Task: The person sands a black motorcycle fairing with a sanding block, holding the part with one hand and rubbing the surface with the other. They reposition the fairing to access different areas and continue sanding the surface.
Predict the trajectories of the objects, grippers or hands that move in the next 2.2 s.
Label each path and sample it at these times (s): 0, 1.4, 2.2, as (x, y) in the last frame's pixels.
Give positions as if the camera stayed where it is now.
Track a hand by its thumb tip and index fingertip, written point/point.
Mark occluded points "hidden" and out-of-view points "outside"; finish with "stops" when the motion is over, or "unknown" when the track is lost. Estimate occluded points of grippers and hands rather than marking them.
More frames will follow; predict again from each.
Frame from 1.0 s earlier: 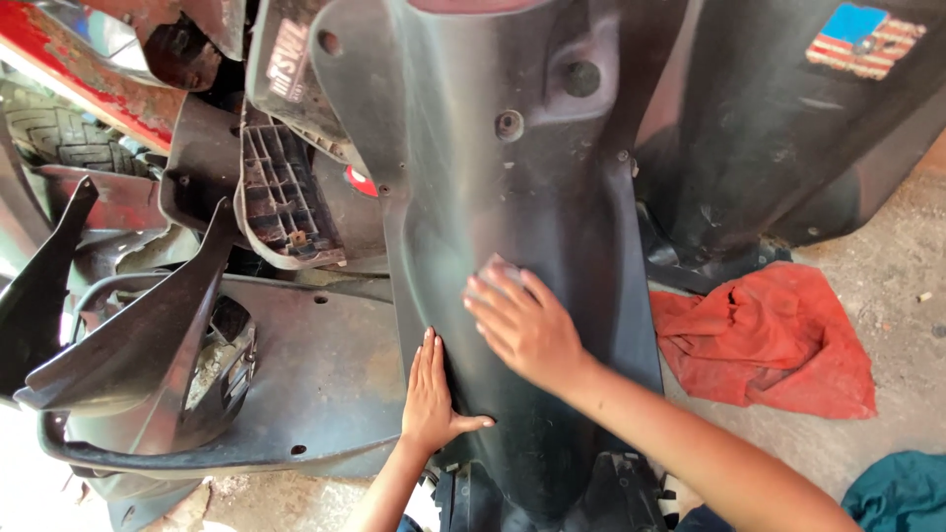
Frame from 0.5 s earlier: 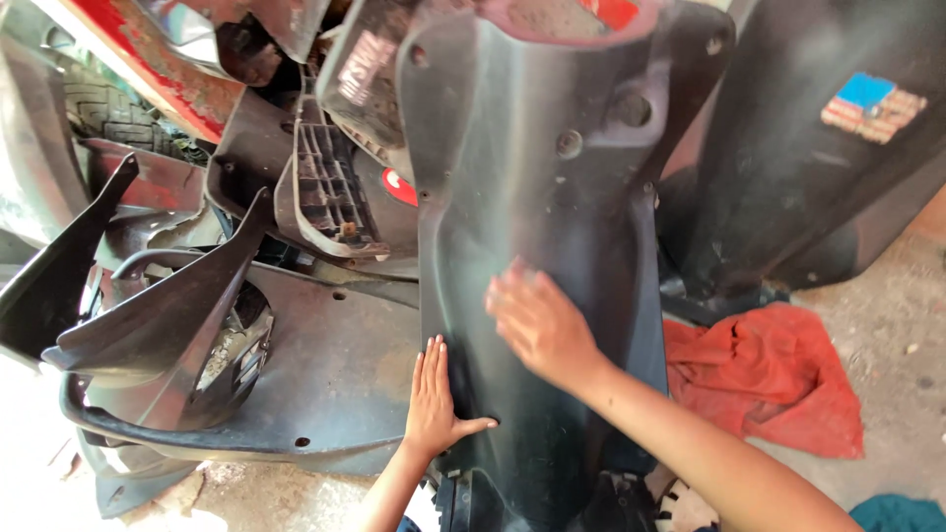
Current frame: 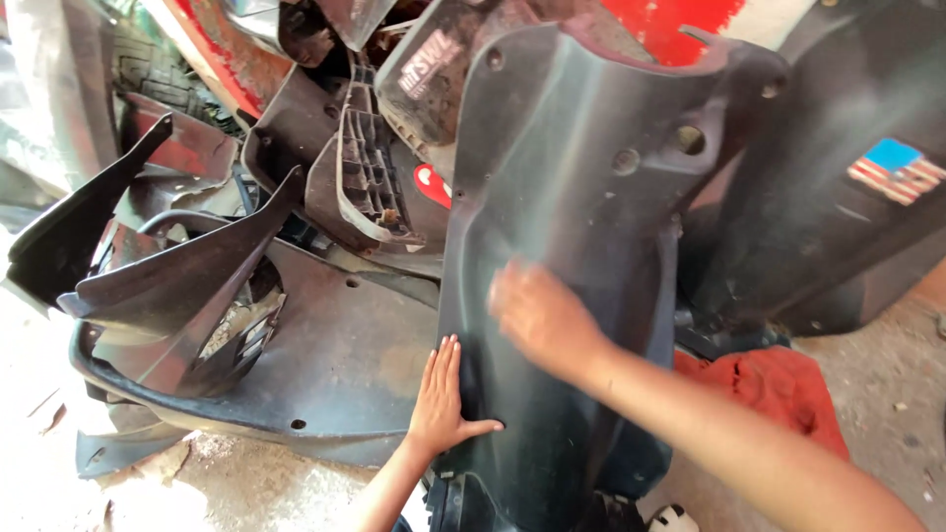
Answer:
small sanding block: (513, 278) (495, 345) (551, 278)
left hand: (502, 427)/(450, 344) (494, 401)/(446, 337) (476, 378)/(462, 337)
right hand: (506, 329)/(498, 307) (501, 380)/(487, 357) (542, 329)/(528, 305)

